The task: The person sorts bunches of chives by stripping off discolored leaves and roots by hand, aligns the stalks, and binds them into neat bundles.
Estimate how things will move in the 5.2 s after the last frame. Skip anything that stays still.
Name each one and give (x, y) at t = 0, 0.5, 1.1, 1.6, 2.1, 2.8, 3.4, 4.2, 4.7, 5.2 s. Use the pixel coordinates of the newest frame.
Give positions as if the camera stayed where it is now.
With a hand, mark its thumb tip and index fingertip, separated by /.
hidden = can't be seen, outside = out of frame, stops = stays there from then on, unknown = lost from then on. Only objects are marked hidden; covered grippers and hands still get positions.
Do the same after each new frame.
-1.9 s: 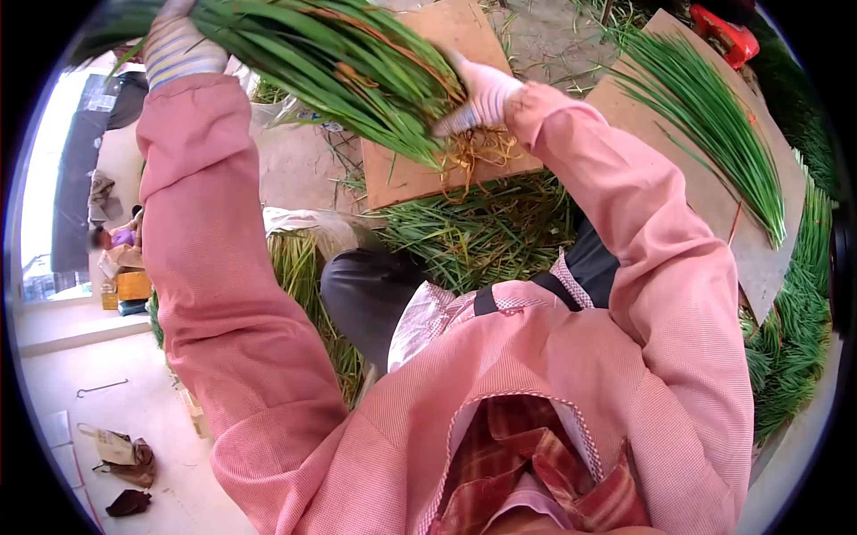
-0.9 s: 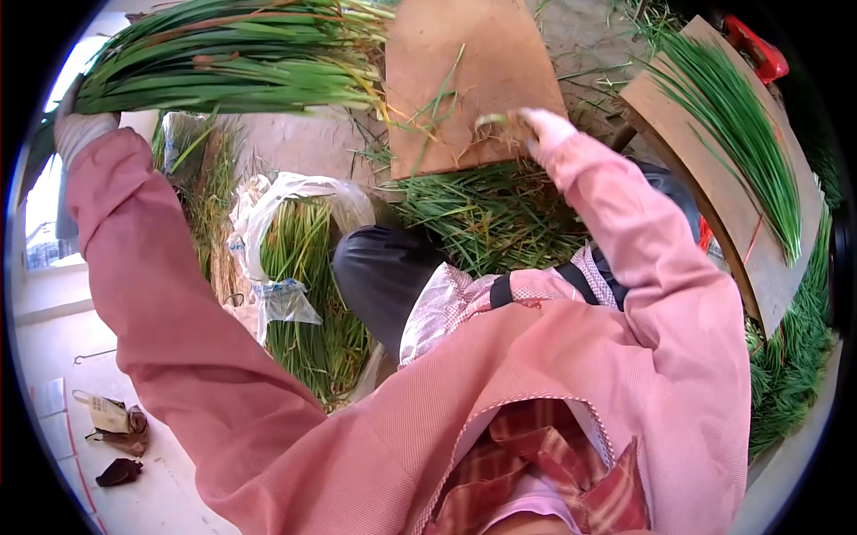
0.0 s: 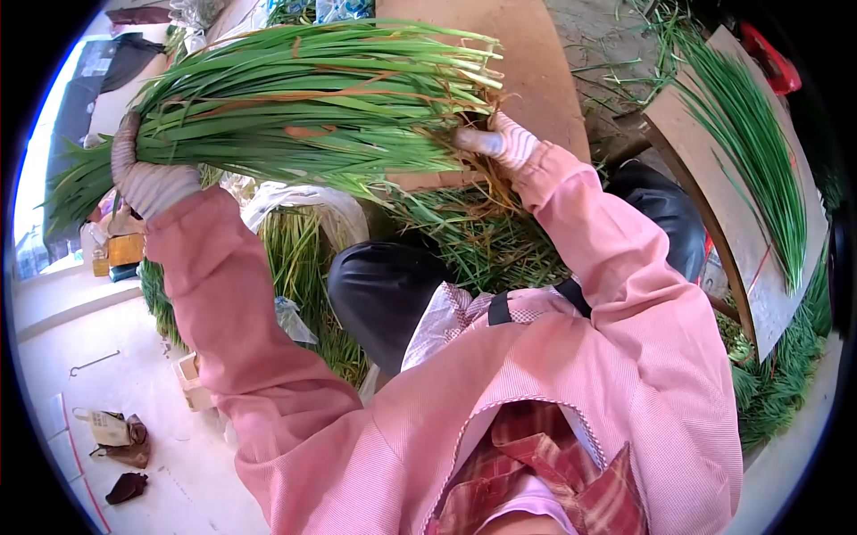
bunch of green chives: (301, 107) (285, 103) (213, 128) (309, 80) (472, 86) (420, 62) (423, 69) (342, 133) stops
left hand: (132, 115)/(143, 100) (99, 105)/(104, 84) (62, 185)/(62, 168) (97, 86)/(111, 73) (373, 96)/(389, 97) (359, 77)/(363, 86) (313, 266)/(310, 256) (264, 261)/(256, 255) (281, 254)/(249, 247) (301, 259)/(275, 254)
right hand: (453, 138)/(441, 100) (486, 134)/(491, 118) (427, 122)/(426, 113) (546, 243)/(533, 205) (558, 235)/(546, 221) (510, 51)/(484, 24) (493, 75)/(472, 23) (319, 255)/(321, 256) (290, 224)/(302, 214) (292, 223)/(306, 218)

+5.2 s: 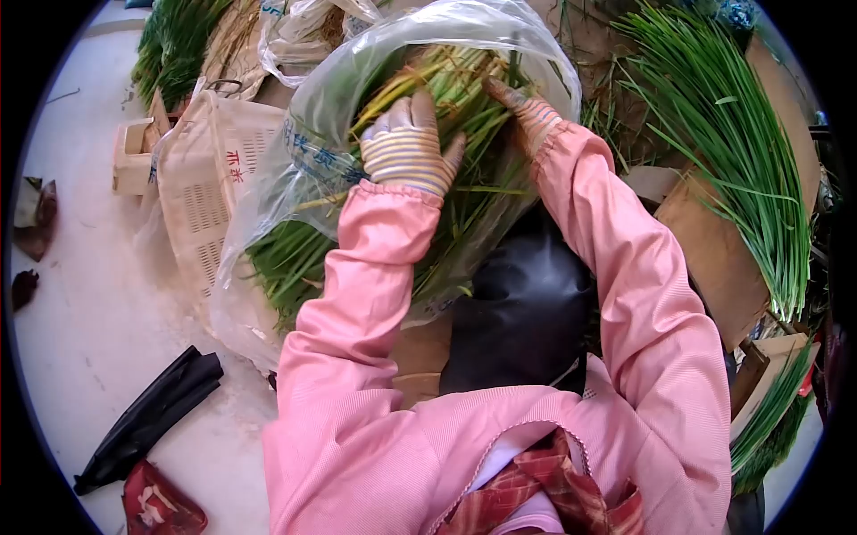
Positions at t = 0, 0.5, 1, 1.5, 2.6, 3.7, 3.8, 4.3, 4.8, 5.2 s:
bunch of chives with yellow leaves: (462, 174) (471, 248) (512, 177) (494, 231) (465, 374) hidden hidden (688, 528) (785, 419) hidden
left hand: (459, 142)/(423, 96) (514, 209)/(501, 165) (535, 207)/(494, 134) (542, 205)/(534, 140) (462, 384)/(449, 322) unknown
right hand: (490, 81)/(486, 80) (483, 90)/(495, 84) (580, 157)/(530, 118) (542, 165)/(524, 128) (457, 363)/(469, 358) unknown

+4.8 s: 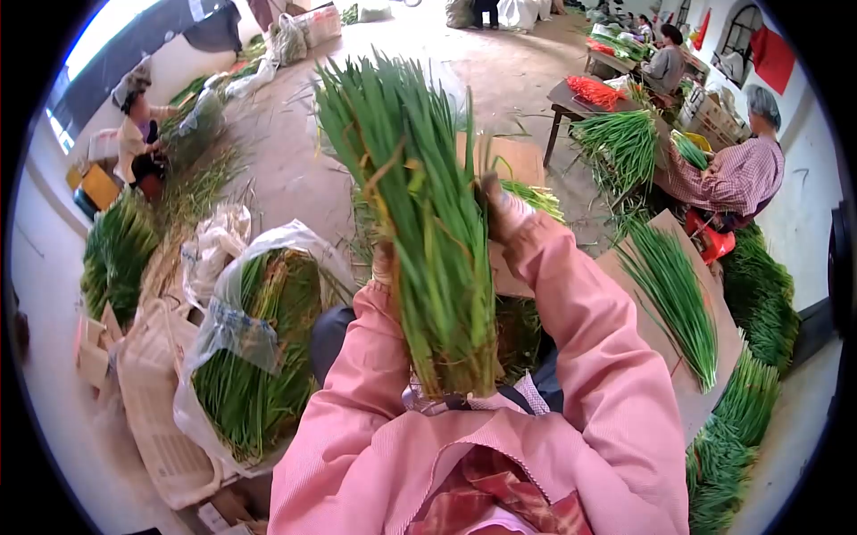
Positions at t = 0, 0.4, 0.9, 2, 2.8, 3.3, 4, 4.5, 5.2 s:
bunch of chives with yellow leaves: (422, 221) (479, 94) (429, 110) (449, 187) (448, 204) (394, 182) (463, 220) (496, 260) (487, 222)
left hand: (412, 246)/(414, 198) (494, 200)/(481, 137) (433, 113)/(454, 117) (415, 87)/(442, 79) (386, 53)/(413, 45) (313, 63)/(343, 47) (435, 105)/(459, 98) (450, 99)/(473, 95) (439, 67)/(461, 66)
right hand: (492, 177)/(451, 184) (482, 156)/(479, 96) (442, 145)/(458, 72) (478, 233)/(509, 140) (539, 304)/(542, 303) (444, 243)/(472, 200) (514, 285)/(514, 258) (549, 344)/(542, 321) (499, 340)/(498, 318)

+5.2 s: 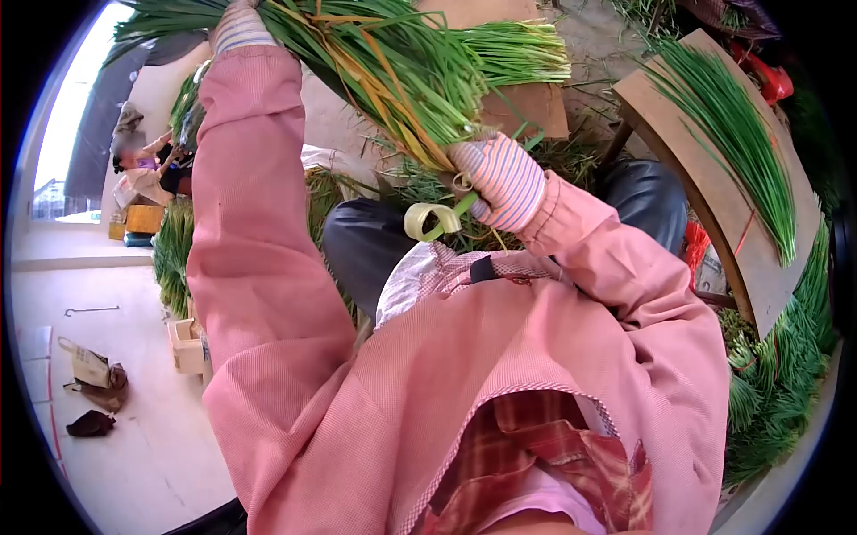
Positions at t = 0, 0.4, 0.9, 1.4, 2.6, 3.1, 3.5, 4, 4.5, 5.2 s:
bunch of chives with yellow leaves: (375, 67) (385, 72) (278, 42) (292, 66) (468, 80) (455, 78) (441, 46) (428, 72) hidden hidden
clear plastic bag of unsorted chives: (328, 187) (328, 187) (328, 187) (328, 187) (328, 187) (328, 187) (328, 187) (328, 187) (328, 187) (262, 240)
left hand: outside outside outside (114, 81)/(130, 60) (380, 61)/(390, 54) (386, 85)/(397, 82) (391, 44)/(400, 43) (323, 164)/(318, 158) (298, 208)/(303, 204) (266, 235)/(252, 229)
right hand: (468, 192)/(455, 165) (476, 196)/(481, 186) (515, 232)/(516, 213) (468, 37)/(429, 58) (574, 241)/(564, 223) (520, 111)/(486, 64) (514, 62)/(480, 28) (507, 87)/(479, 46) (372, 144)/(370, 138) (256, 171)/(266, 156)

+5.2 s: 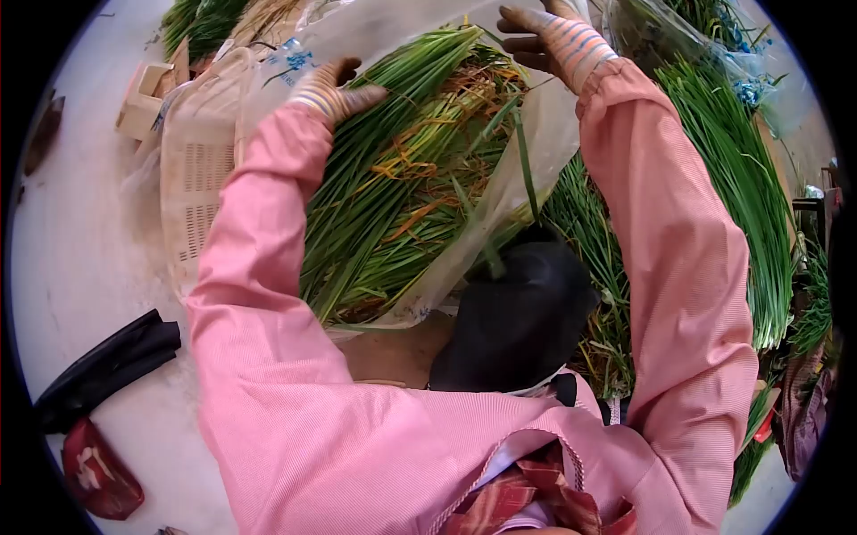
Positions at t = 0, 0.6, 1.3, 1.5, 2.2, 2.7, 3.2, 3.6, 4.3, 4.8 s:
bunch of green chives: (375, 114) (410, 97) (456, 182) (425, 203) (581, 276) outside (756, 413) hidden (782, 336) (793, 399)
clear plastic bag of unsorted chives: (402, 167) (384, 173) stops
left hand: (377, 98)/(355, 56) (403, 123)/(394, 81) (476, 206)/(471, 110) (495, 219)/(489, 143) (387, 319)/(388, 282) (630, 533)/(735, 484) (695, 460)/(735, 419) (745, 459)/(792, 418) unknown
right hand: (505, 18)/(524, 9) (506, 171)/(498, 158) (563, 156)/(546, 115) (566, 186)/(545, 123) (809, 328)/(804, 309) outside (712, 503)/(747, 464) unknown

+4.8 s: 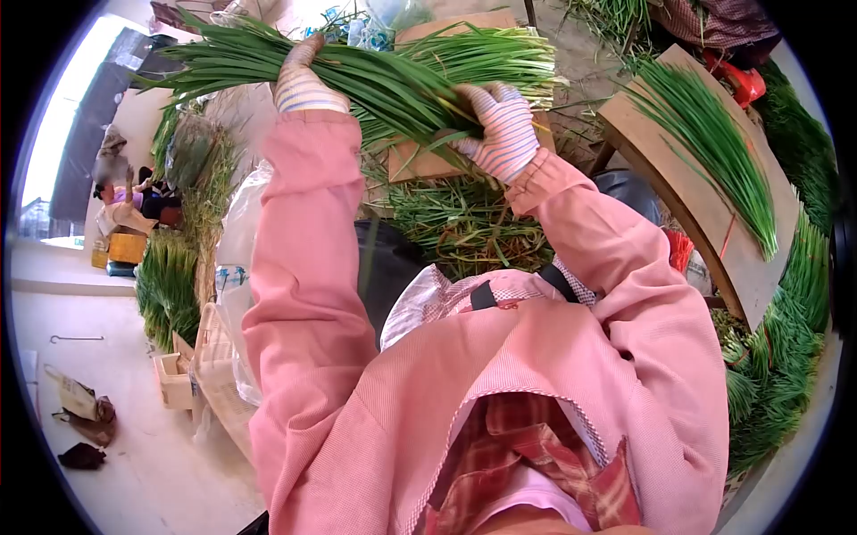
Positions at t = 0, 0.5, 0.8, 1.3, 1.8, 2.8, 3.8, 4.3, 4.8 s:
bunch of green chives: (355, 83) (353, 112) (339, 132) (293, 150) (302, 151) (451, 98) hidden hidden hidden
left hand: (324, 34)/(321, 40) (290, 66)/(301, 68) (229, 90)/(245, 90) (165, 129)/(177, 118) (188, 114)/(197, 115) (400, 89)/(415, 87) (506, 145)/(491, 124) (383, 217)/(378, 192) (301, 334)/(258, 327)
right hand: (448, 140)/(459, 83) (465, 167)/(456, 148) (457, 220)/(461, 209) (470, 165)/(457, 109) (496, 235)/(502, 228) (486, 120)/(471, 63) (484, 103)/(472, 57) (496, 94)/(473, 55) (336, 196)/(324, 186)

